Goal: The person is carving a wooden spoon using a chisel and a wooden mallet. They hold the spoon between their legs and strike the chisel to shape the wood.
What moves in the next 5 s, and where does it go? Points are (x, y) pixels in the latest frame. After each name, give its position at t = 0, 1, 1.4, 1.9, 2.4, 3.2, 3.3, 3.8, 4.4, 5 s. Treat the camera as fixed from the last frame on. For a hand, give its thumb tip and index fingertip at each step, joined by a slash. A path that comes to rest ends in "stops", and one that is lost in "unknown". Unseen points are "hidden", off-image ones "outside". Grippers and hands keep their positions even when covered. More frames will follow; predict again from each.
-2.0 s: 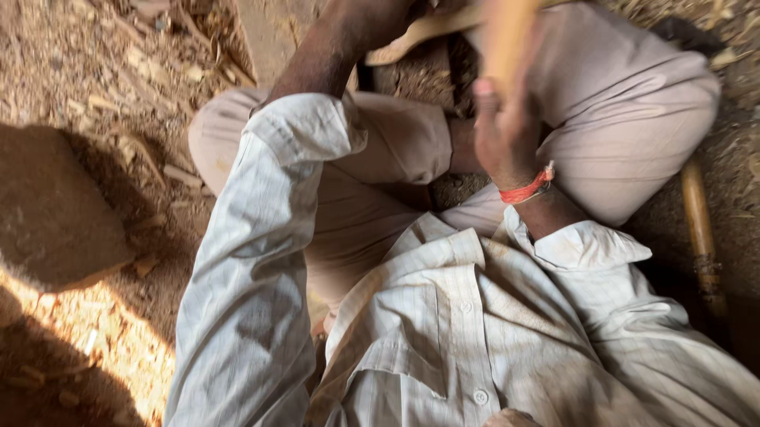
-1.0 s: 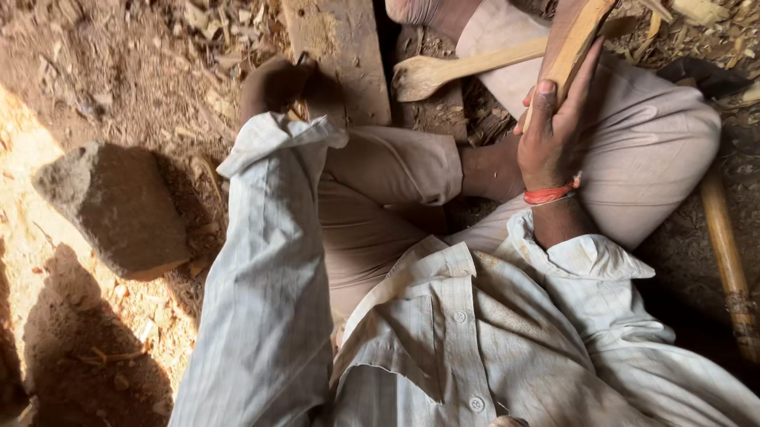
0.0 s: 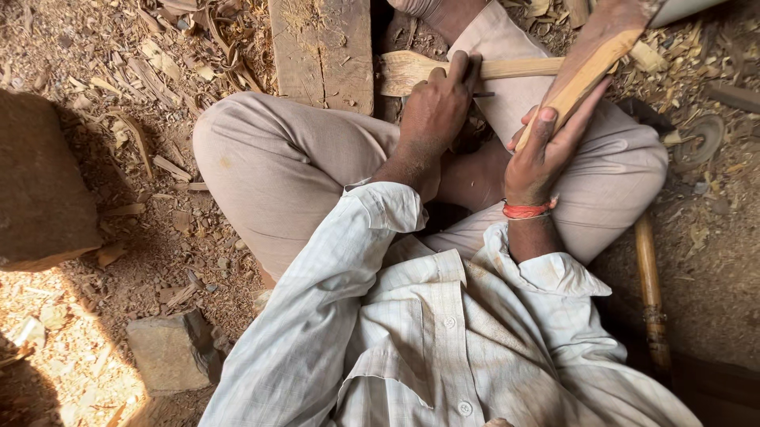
wooden mallet: (590, 65) (600, 46) (526, 52) (578, 41) (541, 48) (571, 42) (572, 43) (574, 45) (515, 46) (569, 45)
thin metal chisel: (457, 94) (451, 66) (456, 70) (462, 65) (453, 67) (461, 54) stops
left hand: (451, 89)/(469, 50) (465, 44)/(471, 51) (467, 45)/(477, 53) (482, 46)/(488, 58) (467, 36)/(476, 52) (473, 24)/(485, 46) (472, 23)/(484, 44) (467, 22)/(477, 42) (488, 26)/(493, 34) (470, 22)/(484, 38)
right hand: (551, 108)/(604, 86) (551, 129)/(620, 94) (513, 131)/(581, 92) (527, 131)/(602, 93) (505, 123)/(581, 80) (539, 127)/(619, 80) (543, 126)/(621, 77) (518, 121)/(599, 74) (501, 122)/(562, 78) (509, 125)/(587, 82)

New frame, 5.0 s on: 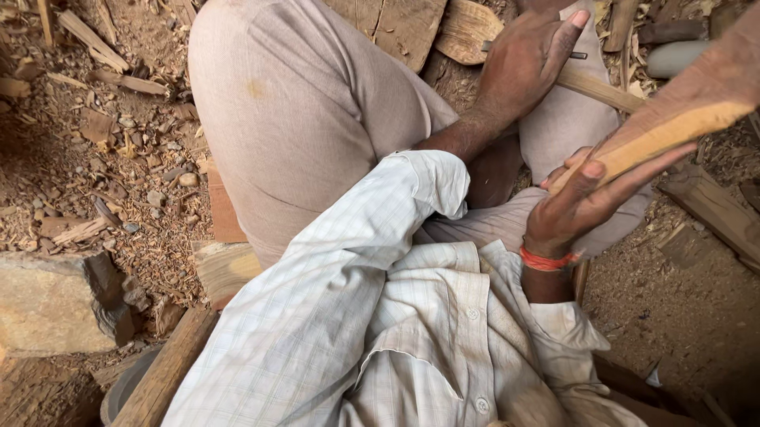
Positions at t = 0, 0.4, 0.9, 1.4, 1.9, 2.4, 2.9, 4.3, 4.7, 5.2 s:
wooden mallet: (677, 109) (675, 122) (593, 75) (654, 106) (600, 91) (663, 97) (651, 102) (586, 76) (618, 90) (696, 124)
thin metal chisel: (534, 51) (524, 51) (520, 52) (520, 54) (503, 44) (527, 50) (524, 44) (511, 42) (510, 40) (527, 44)
left hand: (573, 25)/(561, 42) (565, 23)/(557, 23) (563, 21)/(549, 32) (568, 29)/(547, 46) (558, 25)/(539, 39) (580, 28)/(561, 45) (565, 20)/(566, 9) (565, 16)/(548, 29) (579, 36)/(553, 35) (577, 22)/(566, 33)
right hand: (588, 159)/(658, 144) (594, 157)/(667, 141) (571, 146)/(625, 122) (581, 149)/(639, 135) (561, 144)/(599, 120) (600, 167)/(650, 150) (571, 153)/(631, 137) (556, 135)/(592, 110) (572, 149)/(604, 123) (626, 172)/(694, 158)

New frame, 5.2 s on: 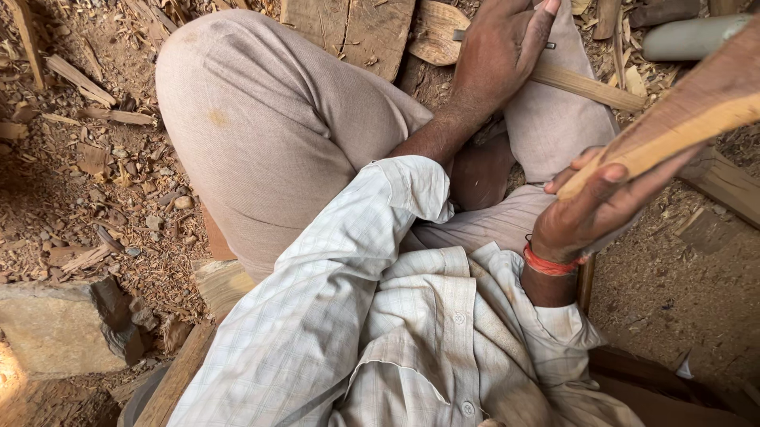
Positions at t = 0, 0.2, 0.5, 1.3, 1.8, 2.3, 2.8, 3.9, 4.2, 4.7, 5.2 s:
wooden mallet: (683, 109) (583, 73) (664, 89) (588, 68) (668, 80) (662, 81) (585, 60) (639, 78) (672, 100) (583, 68) (637, 79)
thin metal chisel: (505, 40) (506, 39) (503, 37) (510, 37) (510, 28) (513, 36) (509, 32) (509, 51) (508, 41) (507, 39) (488, 36)
left hand: (551, 14)/(544, 26) (548, 10)/(546, 4) (544, 3)/outside (547, 8)/(544, 10) outside/(533, 5) outside/(545, 8) outside/(541, 16) (566, 21)/(545, 49) (554, 8)/(539, 32) (552, 3)/(535, 29) (559, 20)/(536, 42)
right hand: (613, 164)/(686, 143) (549, 145)/(614, 116) (578, 152)/(650, 121) (569, 144)/(638, 112) (616, 149)/(681, 121) (611, 157)/(682, 128) (582, 135)/(646, 104) (600, 154)/(647, 125) (597, 166)/(671, 135) (563, 142)/(627, 110) (590, 156)/(648, 128)

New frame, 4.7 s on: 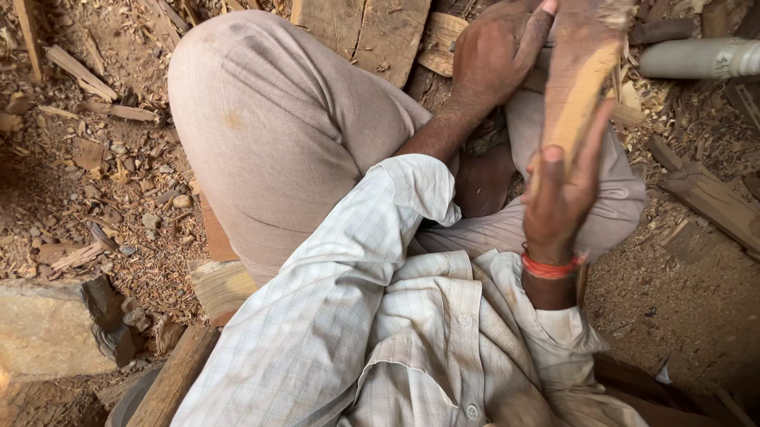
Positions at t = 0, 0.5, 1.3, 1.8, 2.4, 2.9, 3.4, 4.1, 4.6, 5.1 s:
wooden mallet: (582, 74) (634, 86) (647, 95) (575, 72) (563, 76) (575, 85) (639, 93) (582, 93) (626, 97) (624, 94)
thin metal chisel: (506, 43) (488, 39) (505, 44) (496, 42) (486, 43) (488, 42) (516, 63) (494, 55) (497, 59) (514, 72)
left hand: (553, 9)/(533, 34) (558, 26)/(534, 46) (549, 13)/(535, 25) (545, 3)/(530, 14) (546, 13)/(535, 16) (536, 13)/(518, 15) (566, 39)/(550, 51) (535, 27)/(533, 30) (538, 33)/(523, 47) (571, 83)/(545, 78)
right hand: (562, 146)/(623, 116) (588, 161)/(642, 134) (581, 153)/(650, 129) (583, 144)/(641, 112) (548, 135)/(597, 103) (554, 137)/(593, 102) (611, 158)/(645, 130) (575, 165)/(637, 137) (566, 156)/(621, 129) (582, 162)/(618, 137)

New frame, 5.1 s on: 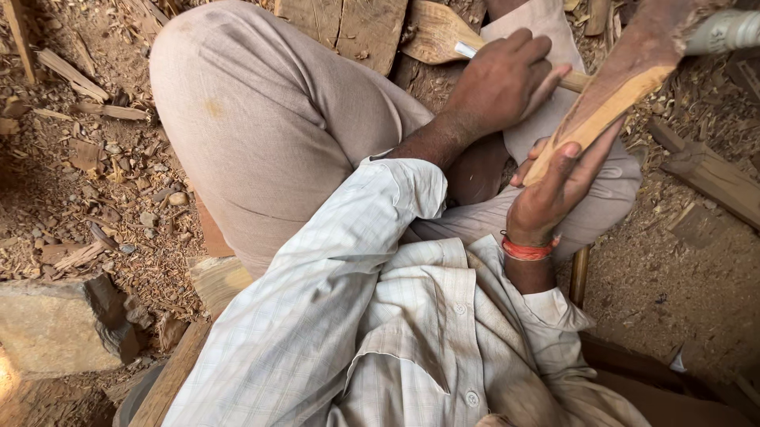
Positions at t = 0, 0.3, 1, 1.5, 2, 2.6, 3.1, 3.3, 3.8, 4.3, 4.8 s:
wooden spoon: (475, 47) (475, 47) (475, 47) (475, 47) (475, 47) (475, 47) (554, 22) outside outside outside (410, 74)
wooden mallet: (615, 81) (645, 84) (574, 84) (535, 79) (570, 97) (636, 189) (563, 176) (585, 176) (568, 198) stops
thin metal chisel: (505, 65) (490, 52) (487, 65) (470, 62) (468, 60) outside (468, 1) outside (471, 85) (435, 158) (535, 153)
left hand: (562, 73)/(538, 70) (527, 18)/(522, 30) (524, 29)/(513, 43) (522, 32)/(503, 39) (530, 48)/(501, 65) (504, 17)/outside (480, 23)/(480, 3) outside (527, 29)/(510, 48) (528, 92)/(514, 73) (509, 112)/(503, 90)
right hand: (576, 153)/(615, 126) (597, 161)/(647, 133) (544, 155)/(597, 122) (523, 154)/(576, 122) (537, 156)/(563, 124) (628, 201)/(621, 199) (561, 196)/(556, 198) (590, 192)/(595, 190) (505, 141)/(496, 111) (431, 152)/(420, 147) (510, 161)/(510, 142)

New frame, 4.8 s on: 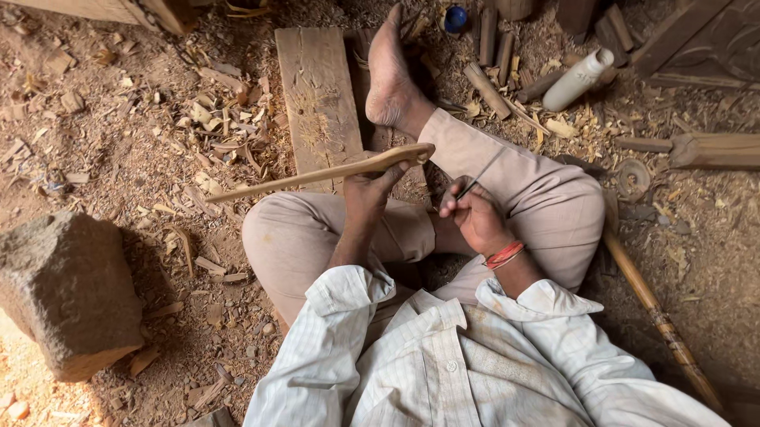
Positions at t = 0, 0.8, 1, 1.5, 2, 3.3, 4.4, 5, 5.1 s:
wooden spoon: (327, 174) (350, 200) (339, 182) (338, 154) (343, 150) (418, 201) (375, 260) (272, 231) (250, 223)
thin metal chisel: (475, 180) (510, 156) (457, 139) (447, 147) (492, 144) (495, 149) (480, 170) (532, 123) (536, 107)
left hand: (404, 164)/(399, 156) (412, 161)/(393, 165) (412, 153)/(398, 148) (420, 160)/(410, 142) (384, 146)/(394, 147) (355, 261)/(372, 235) (356, 265)/(386, 236) (201, 192)/(247, 151) (181, 188)/(231, 142)
right hand: (459, 195)/(452, 183) (495, 140)/(487, 153) (441, 153)/(444, 149) (431, 152)/(435, 149) (477, 132)/(477, 131) (482, 150)/(476, 162) (474, 171)/(466, 168) (547, 117)/(519, 118) (553, 101)/(531, 97)

